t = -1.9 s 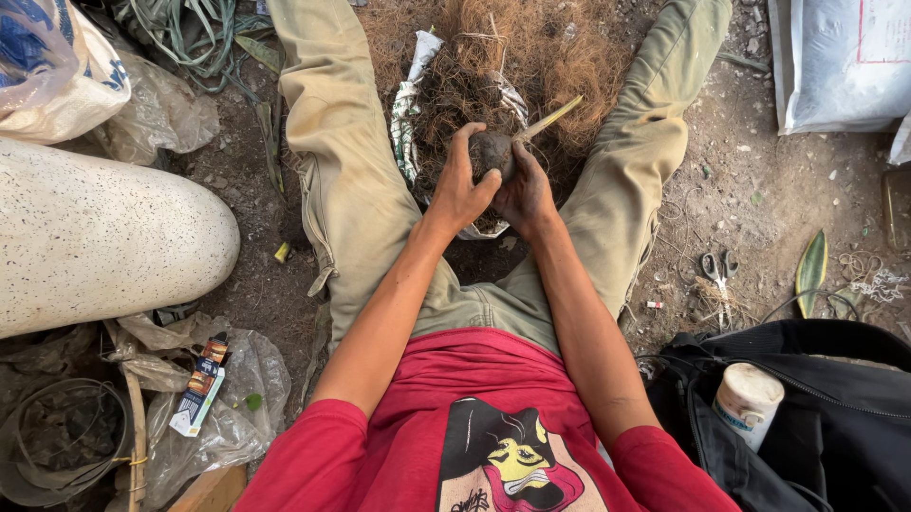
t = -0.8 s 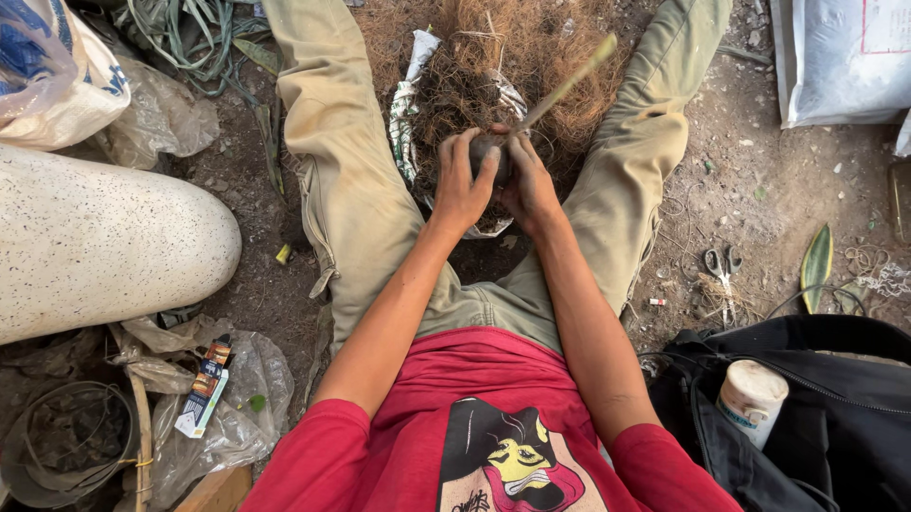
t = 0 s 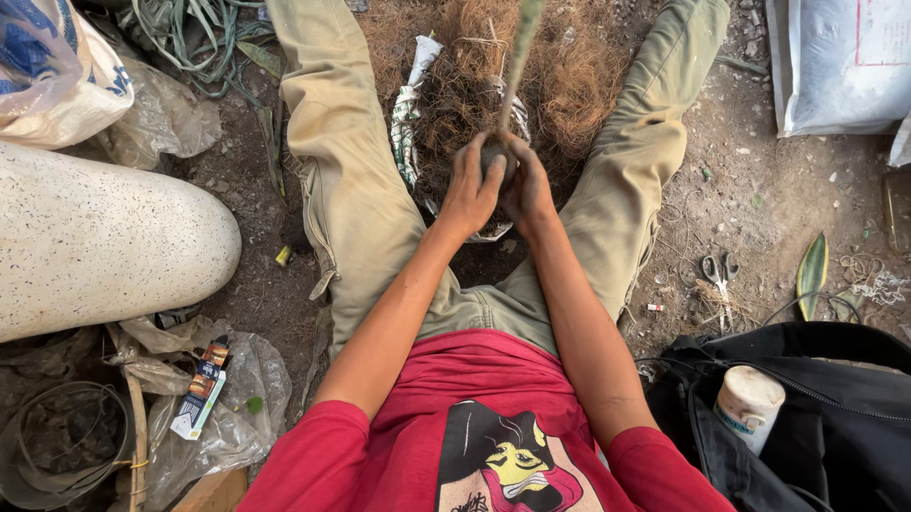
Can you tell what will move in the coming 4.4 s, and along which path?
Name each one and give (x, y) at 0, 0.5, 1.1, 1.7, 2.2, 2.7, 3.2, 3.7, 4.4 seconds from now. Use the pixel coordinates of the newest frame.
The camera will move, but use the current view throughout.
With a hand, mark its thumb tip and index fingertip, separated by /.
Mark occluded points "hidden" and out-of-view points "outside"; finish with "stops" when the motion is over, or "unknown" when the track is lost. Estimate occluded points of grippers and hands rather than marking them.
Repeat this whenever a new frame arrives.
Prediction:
plant with soil root ball: (497, 158) (512, 168) (454, 163) (460, 174) stops
small lump of dark soil: hidden hidden hidden hidden hidden (503, 147) (496, 149) (480, 116) (477, 110)
left hand: (498, 159)/(482, 132) (515, 175)/(508, 139) (443, 139)/(446, 139) (453, 147)/(452, 146) (456, 149)/(452, 150) (454, 150)/(450, 150) (453, 148)/(450, 148) (447, 148)/(444, 150) (455, 152)/(443, 149)
right hand: (518, 143)/(496, 137) (535, 141)/(511, 141) (534, 139)/(516, 133) (491, 155)/(509, 118) (484, 153)/(512, 120) (484, 144)/(507, 135) (477, 163)/(508, 142) (472, 126)/(478, 97) (468, 111)/(478, 96)

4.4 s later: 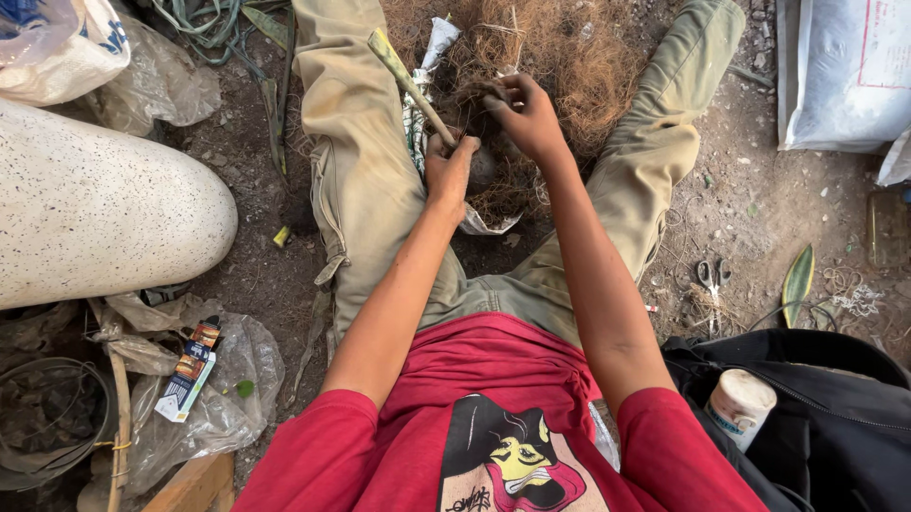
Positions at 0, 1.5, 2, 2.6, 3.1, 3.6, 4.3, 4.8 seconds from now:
plant with soil root ball: (475, 164) (475, 157) (486, 156) (499, 131) (497, 144) (504, 149) stops
small lump of dark soil: (498, 101) (512, 126) (519, 130) hidden hidden hidden hidden hidden
left hand: (473, 142)/(461, 138) (470, 129)/(464, 123) (474, 128)/(484, 129) (488, 127)/(482, 106) (465, 119)/(485, 107) (487, 131)/(487, 114) (520, 147)/(499, 106) (515, 155)/(487, 108)
right hand: (490, 101)/(500, 86) (514, 134)/(519, 101) (524, 126)/(528, 114) (510, 149)/(530, 113) (527, 149)/(532, 123) (503, 159)/(512, 130) (541, 132)/(527, 107) (523, 140)/(515, 121)

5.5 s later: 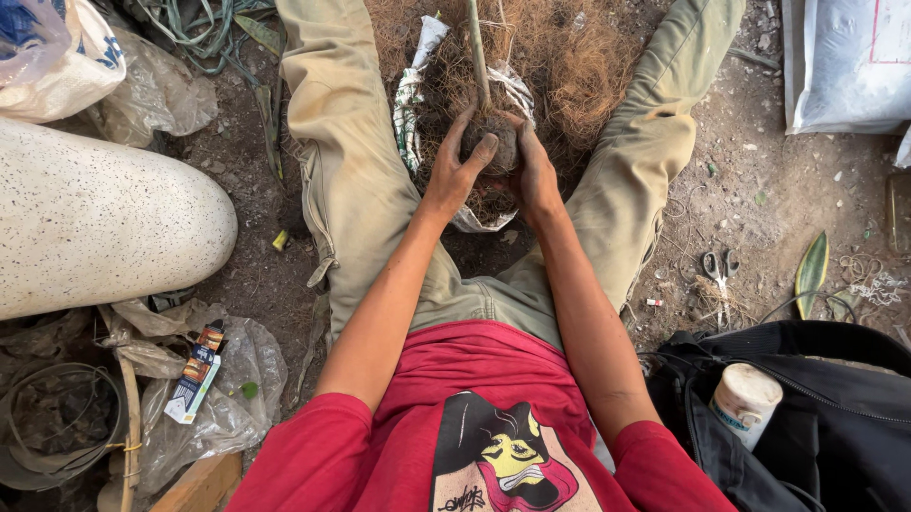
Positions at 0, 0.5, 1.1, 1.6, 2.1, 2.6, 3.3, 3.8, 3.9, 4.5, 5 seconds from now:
plant with soil root ball: (491, 142) (497, 150) (490, 139) (494, 146) (495, 153) (492, 152) (497, 150) (499, 152) (498, 154) (504, 155) (505, 157)
left hand: (494, 139)/(481, 102) (517, 171)/(490, 114) (480, 125)/(483, 104) (492, 135)/(490, 103) (497, 143)/(489, 105) (473, 123)/(485, 125) (471, 119)/(470, 102) (478, 126)/(485, 117) (476, 130)/(486, 119) (479, 131)/(491, 118) (495, 138)/(497, 125)
right hand: (529, 126)/(499, 117) (527, 121)/(503, 128) (517, 128)/(499, 125) (519, 124)/(497, 129) (523, 131)/(501, 128) (498, 139)/(491, 130) (521, 127)/(506, 122) (523, 128)/(500, 120) (511, 130)/(501, 120) (523, 133)/(500, 118) (523, 130)/(499, 117)

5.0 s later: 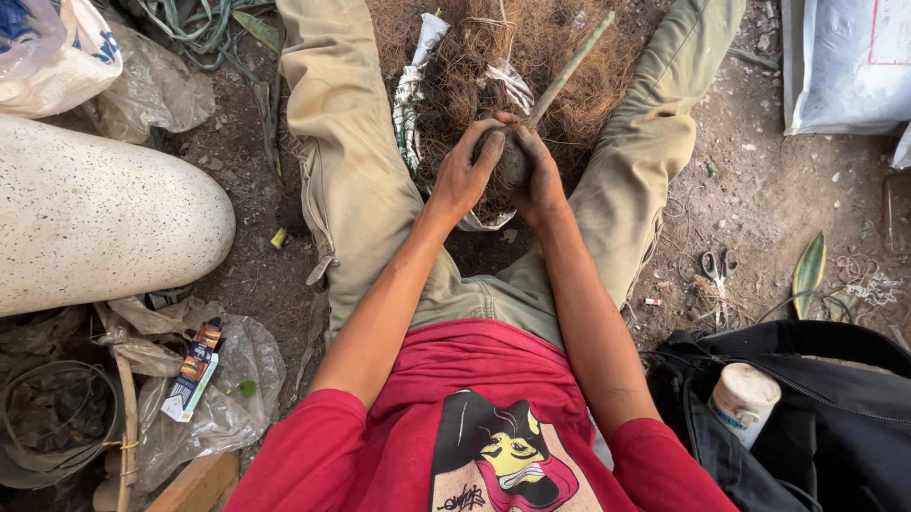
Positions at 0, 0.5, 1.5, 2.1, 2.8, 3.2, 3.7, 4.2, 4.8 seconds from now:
left hand: (497, 137)/(499, 124) (481, 135)/(472, 103) (529, 165)/(485, 104) (510, 149)/(491, 103) (517, 151)/(493, 101) (509, 145)/(491, 99) (498, 144)/(481, 104) (501, 143)/(483, 107) (518, 150)/(509, 112)
right hand: (525, 129)/(501, 116) (520, 130)/(502, 125) (530, 121)/(510, 123) (525, 129)/(507, 131) (534, 130)/(518, 131) (528, 133)/(504, 122) (518, 135)/(506, 132) (519, 133)/(494, 133) (533, 127)/(504, 130)

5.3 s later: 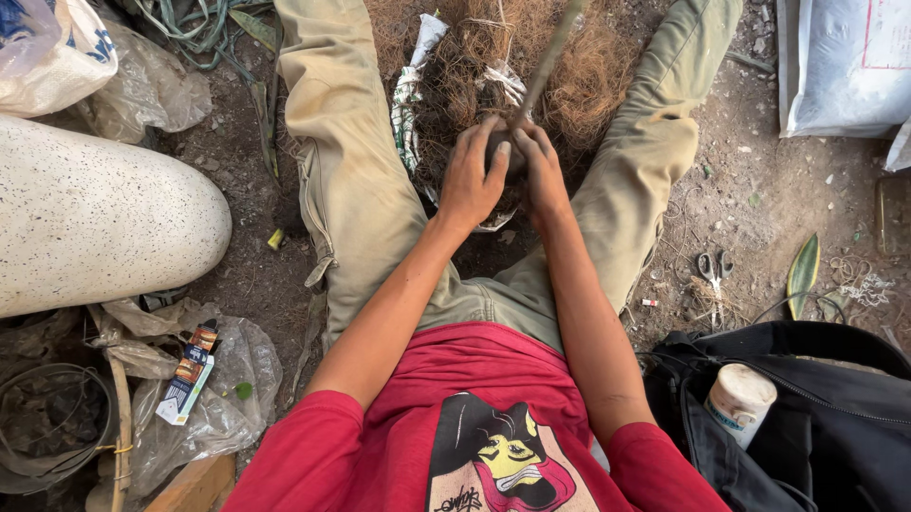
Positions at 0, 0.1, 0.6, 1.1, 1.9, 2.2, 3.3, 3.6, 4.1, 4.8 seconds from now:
plant with soil root ball: (505, 152) (489, 145) (489, 157) (488, 158) (492, 171) (474, 153) (521, 155) (493, 164) (511, 149) (501, 146)
tuft of brown coconut fiber: hidden (581, 97) (582, 113) (549, 107) (549, 129) (563, 127) (525, 172) (491, 177) (493, 168) (498, 169)
left hand: (506, 147)/(492, 113) (504, 152)/(483, 138) (490, 132)/(485, 124) (484, 134)/(483, 105) (497, 147)/(496, 136) (480, 132)/(459, 101) (423, 121)/(444, 100) (449, 131)/(479, 122) (480, 126)/(508, 133) (471, 122)/(508, 128)
right hand: (522, 135)/(511, 124) (532, 132)/(517, 119) (561, 133)/(590, 106) (574, 152)/(581, 127) (602, 123)/(555, 101) (610, 115)/(573, 93) (565, 123)/(520, 110) (533, 131)/(500, 121) (548, 129)/(530, 122) (570, 111)/(614, 75)

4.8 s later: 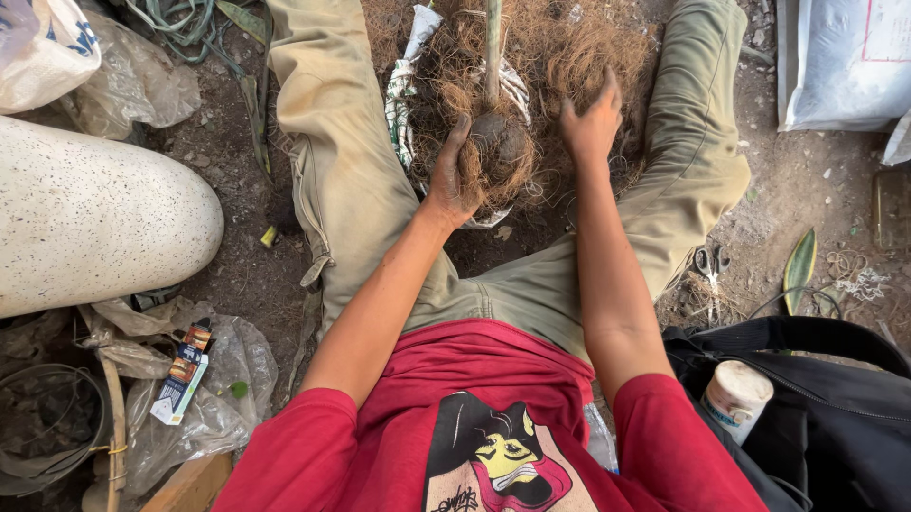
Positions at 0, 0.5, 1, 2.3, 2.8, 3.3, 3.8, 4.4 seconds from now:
plant with soil root ball: (495, 142) (489, 139) (486, 140) (473, 131) (481, 137) stops
large clump of brown coconut fiber: (592, 65) (601, 57) (564, 66) (565, 74) (596, 70) (606, 74) (609, 79) (599, 72)
left hand: (463, 118)/(501, 123) (456, 115)/(493, 116) (451, 121)/(487, 116) (434, 109)/(477, 103) (442, 113)/(483, 111) (444, 118)/(477, 109) (446, 118)/(482, 112) (445, 118)/(486, 114)
right hand: (566, 105)/(610, 68) (614, 76)/(621, 76) (555, 102)/(572, 95) (588, 94)/(625, 72) (605, 122)/(648, 66) (591, 112)/(614, 105) (633, 102)/(653, 88) (542, 105)/(567, 66)

